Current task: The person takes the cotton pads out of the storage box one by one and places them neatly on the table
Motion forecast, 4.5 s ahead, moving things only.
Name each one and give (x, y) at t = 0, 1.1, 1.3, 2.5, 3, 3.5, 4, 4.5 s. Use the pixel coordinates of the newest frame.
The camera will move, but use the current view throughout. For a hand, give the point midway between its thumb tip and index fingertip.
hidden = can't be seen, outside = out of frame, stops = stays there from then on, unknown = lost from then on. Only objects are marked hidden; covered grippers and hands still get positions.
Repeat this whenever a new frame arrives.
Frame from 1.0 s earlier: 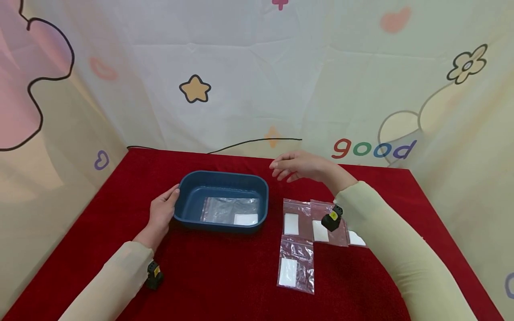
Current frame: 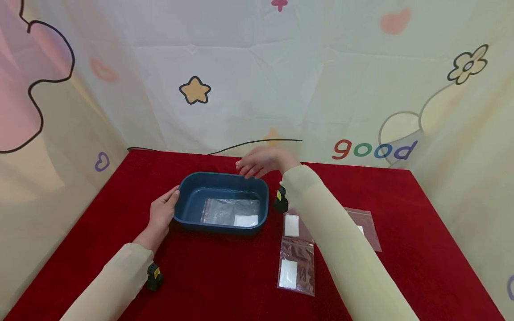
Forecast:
right hand: (241, 168) (229, 184) (230, 188) (236, 194) (240, 199) (239, 200) (240, 198) (239, 195)

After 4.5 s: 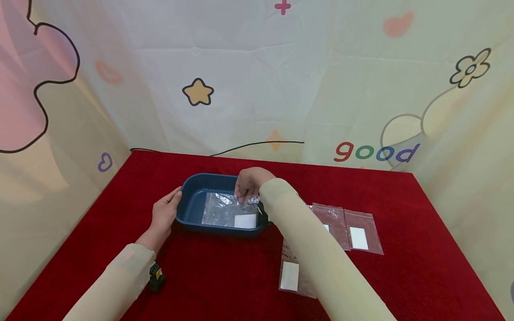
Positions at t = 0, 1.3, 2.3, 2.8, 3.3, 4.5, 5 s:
clear zip bag with white cotton pad: (230, 210) (233, 196) (270, 189) (304, 198) (329, 222) hidden (349, 280)
right hand: (241, 196) (245, 180) (278, 173) (308, 181) (333, 202) unknown

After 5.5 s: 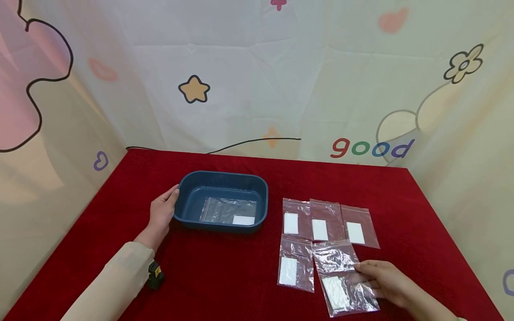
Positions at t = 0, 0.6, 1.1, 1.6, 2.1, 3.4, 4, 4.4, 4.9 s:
right hand: (349, 263) (349, 265) (349, 269) (350, 269) (351, 271) (346, 231) (329, 197) (312, 178) (289, 166)

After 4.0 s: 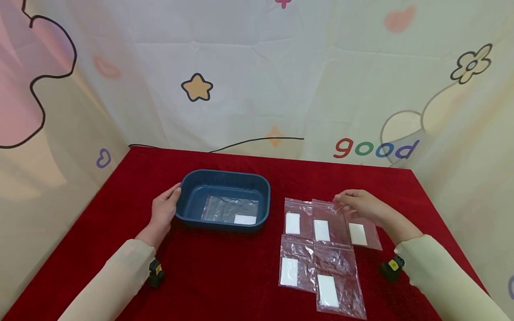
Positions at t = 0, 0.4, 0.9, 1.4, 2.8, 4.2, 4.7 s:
right hand: (331, 198) (314, 178) (291, 166) (272, 162) (234, 183) (237, 198) (234, 194)

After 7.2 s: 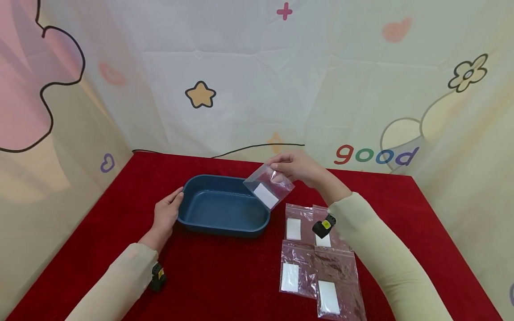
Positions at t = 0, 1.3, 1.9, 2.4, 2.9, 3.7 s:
clear zip bag with white cotton pad: (269, 185) (352, 240) (368, 265) hidden hidden (385, 288)
right hand: (271, 166) (351, 218) (369, 241) unknown

